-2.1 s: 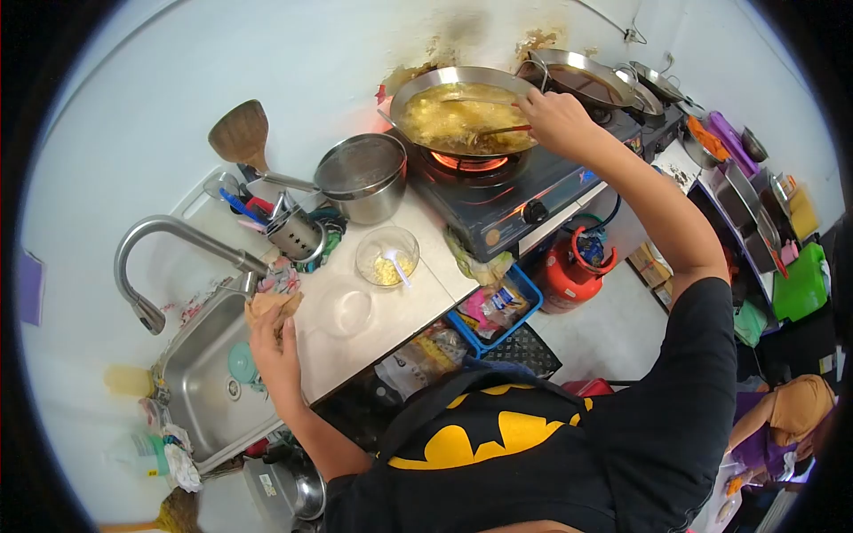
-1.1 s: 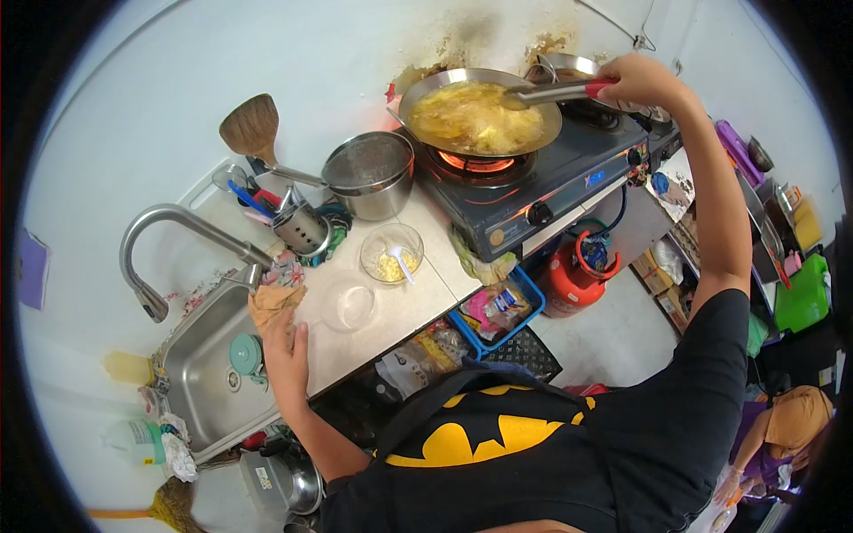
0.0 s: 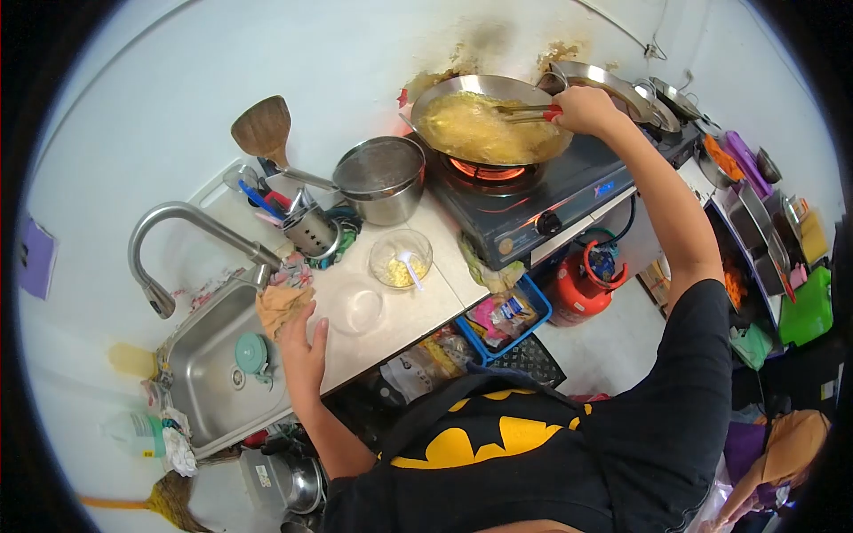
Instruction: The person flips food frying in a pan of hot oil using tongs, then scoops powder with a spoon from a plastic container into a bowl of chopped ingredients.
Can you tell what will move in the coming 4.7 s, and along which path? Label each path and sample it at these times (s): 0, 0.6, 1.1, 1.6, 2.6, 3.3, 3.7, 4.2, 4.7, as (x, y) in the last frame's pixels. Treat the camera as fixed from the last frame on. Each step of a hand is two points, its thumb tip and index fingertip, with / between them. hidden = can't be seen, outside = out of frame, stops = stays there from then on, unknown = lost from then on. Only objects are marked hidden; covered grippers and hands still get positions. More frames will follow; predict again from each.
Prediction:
metal tongs with red handles: (530, 113) (552, 136) (553, 113) (548, 127) (558, 146) (377, 194) stops
wire mesh skimmer: (376, 165) (376, 165) (376, 165) (376, 165) (366, 143) (366, 144) (379, 160) stops
white plastic spoon: (411, 270) (411, 270) (411, 270) (411, 270) (411, 270) (411, 270) (411, 270) (409, 269) (428, 238)
left hand: (324, 323)/(312, 306) (325, 308)/(316, 292) (302, 272)/(293, 253) (319, 215)/(315, 198) (297, 189)/(296, 187) (308, 195)/(307, 190) (312, 207)/(310, 197) (355, 249)/(353, 247) (382, 238)/(377, 236)
right hand: (557, 120)/(563, 111) (592, 141)/(587, 118) (592, 115)/(593, 106) (585, 132)/(586, 116) (605, 166)/(575, 187) (393, 177)/(358, 205) (434, 280)/(424, 260) (419, 295)/(408, 283) (431, 241)/(426, 233)

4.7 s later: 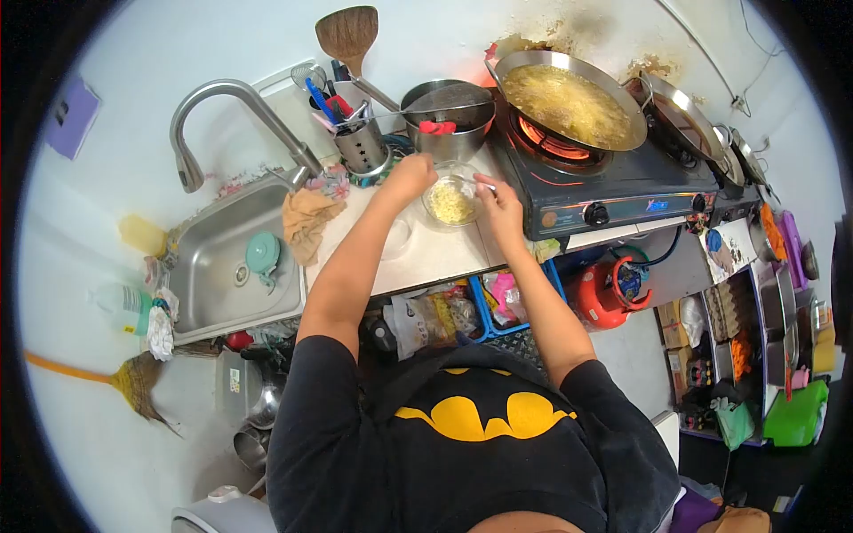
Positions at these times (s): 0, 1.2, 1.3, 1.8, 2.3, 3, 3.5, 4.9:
clear glass bowl: (452, 197) (348, 197) (350, 194) (358, 194) (352, 188) (360, 186) stops
white plastic spoon: (477, 185) (356, 194) (360, 201) (368, 201) (381, 204) (383, 201) (370, 209) (372, 193)
left hand: (432, 172)/(427, 169) (336, 202)/(338, 181) (339, 202)/(339, 180) (349, 207)/(347, 182) (346, 206)/(341, 179) (353, 209)/(344, 179) (350, 208)/(341, 178) (341, 199)/(337, 176)
right hand: (480, 187)/(477, 180) (373, 201)/(370, 197) (374, 205)/(371, 201) (384, 215)/(380, 206) (395, 216)/(391, 207) (398, 214)/(394, 204) (385, 225)/(379, 213) (388, 213)/(386, 200)

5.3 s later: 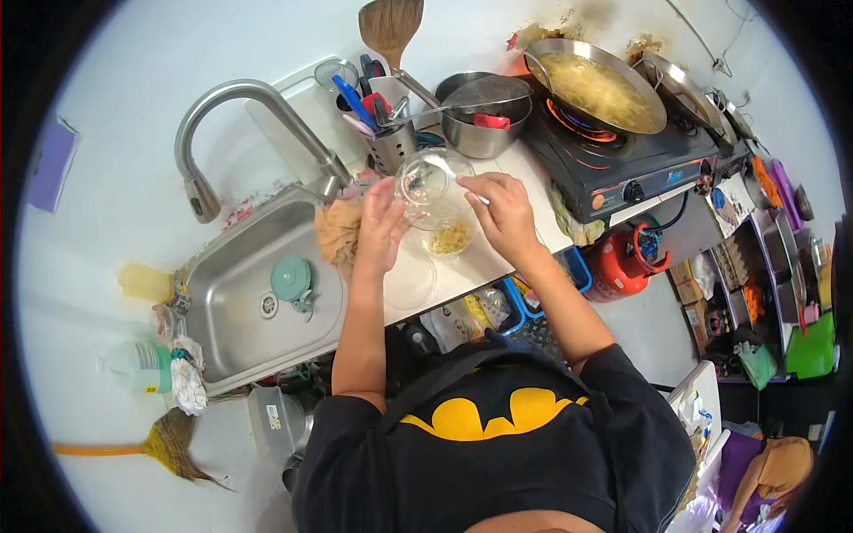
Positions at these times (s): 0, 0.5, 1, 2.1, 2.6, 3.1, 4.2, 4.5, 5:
clear glass bowl: (435, 187) (439, 181) (440, 184) (448, 187) (447, 188) (454, 187) (448, 186) (445, 184) (426, 179)
white plastic spoon: (464, 192) (434, 193) (440, 192) (459, 185) (448, 213) (446, 206) (459, 213) (456, 210) (461, 221)
left hand: (399, 202)/(391, 180) (403, 197)/(400, 175) (402, 195)/(402, 176) (415, 204)/(407, 174) (417, 205)/(405, 173) (433, 211)/(417, 174) (429, 218)/(418, 181) (426, 217)/(412, 179) (408, 203)/(391, 171)
right hand: (469, 199)/(463, 184) (459, 209)/(448, 196) (461, 212)/(448, 198) (483, 206)/(474, 194) (475, 240)/(457, 225) (472, 236)/(459, 222) (485, 232)/(468, 218) (487, 238)/(470, 222) (492, 257)/(475, 241)

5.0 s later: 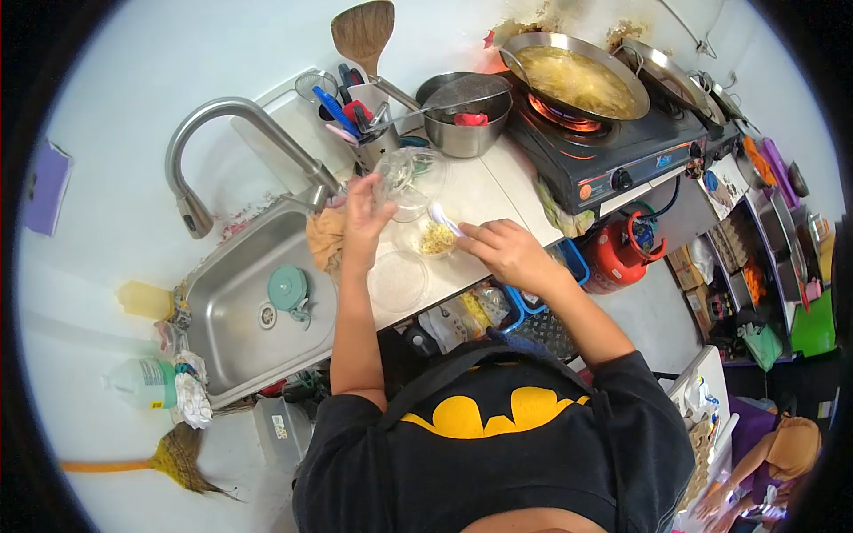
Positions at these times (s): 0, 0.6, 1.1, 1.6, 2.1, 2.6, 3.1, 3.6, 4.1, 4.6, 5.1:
clear glass bowl: (409, 181) (419, 191) (421, 197) (421, 196) (427, 193) (424, 187) (431, 192) (424, 183) stops
white plastic spoon: (445, 220) (439, 205) (447, 204) (435, 212) (439, 185) (442, 213) (438, 182) (438, 203) (433, 200) (440, 204) (429, 214)
right hand: (478, 254)/(460, 239) (463, 226)/(453, 211) (473, 216)/(467, 205) (469, 236)/(450, 217) (474, 218)/(459, 199) (475, 233)/(458, 216) (472, 214)/(457, 195) (467, 227)/(455, 209) (465, 224)/(454, 209) (471, 218)/(460, 206) (460, 229)/(450, 217)

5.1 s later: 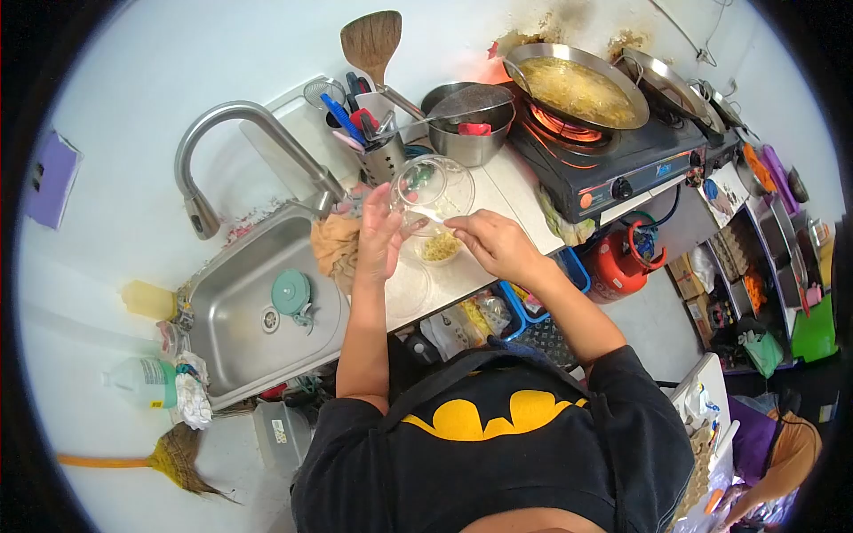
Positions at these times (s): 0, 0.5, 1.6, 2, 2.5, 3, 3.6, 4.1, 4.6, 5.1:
clear glass bowl: (435, 192) (437, 193) (449, 197) (443, 191) (439, 186) (453, 197) (445, 191) (436, 191) (454, 178) (496, 185)
white plastic spoon: (433, 220) (437, 218) (442, 211) (442, 213) (443, 215) (456, 199) (444, 213) (443, 219) (472, 206) (515, 204)
left hand: (398, 215)/(388, 184) (403, 215)/(391, 186) (417, 217)/(408, 184) (408, 214)/(398, 180) (401, 210)/(393, 180) (420, 220)/(410, 183) (412, 215)/(402, 181) (406, 213)/(393, 179) (420, 202)/(403, 170) (457, 201)/(446, 168)
right hand: (463, 235)/(453, 223) (466, 229)/(457, 219) (469, 227)/(459, 217) (470, 229)/(460, 217) (477, 217)/(467, 209) (482, 188)/(474, 193) (472, 214)/(465, 210) (470, 238)/(461, 224) (494, 246)/(490, 228) (536, 236)/(534, 222)

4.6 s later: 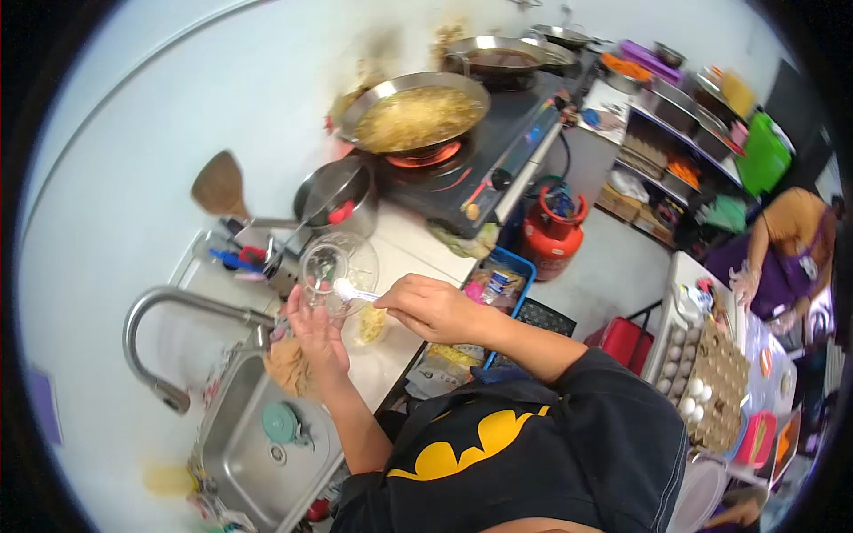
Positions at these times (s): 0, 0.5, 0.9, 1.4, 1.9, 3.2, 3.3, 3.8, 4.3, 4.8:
clear glass bowl: (339, 272) (372, 259) (339, 284) (335, 296) (343, 290) (343, 291) (339, 292) (343, 294) (342, 300) (337, 300)
white plastic spoon: (357, 293) (392, 269) (360, 295) (351, 306) (352, 313) (366, 304) (372, 312) (370, 306) (363, 297) (362, 311)
left hand: (320, 309)/(297, 287) (347, 293)/(328, 267) (329, 318)/(303, 294) (334, 332)/(304, 307) (335, 324)/(310, 297) (341, 325)/(316, 296) (340, 326)/(316, 298) (345, 328)/(320, 299) (342, 332)/(318, 304) (339, 336)/(312, 307)
right hand: (394, 314)/(381, 303) (424, 285)/(417, 273) (391, 301)/(381, 293) (377, 306)/(369, 300) (383, 318)/(372, 312) (395, 314)/(383, 305) (400, 316)/(388, 307) (400, 314)/(388, 307) (391, 305)/(382, 296) (392, 318)/(382, 310)

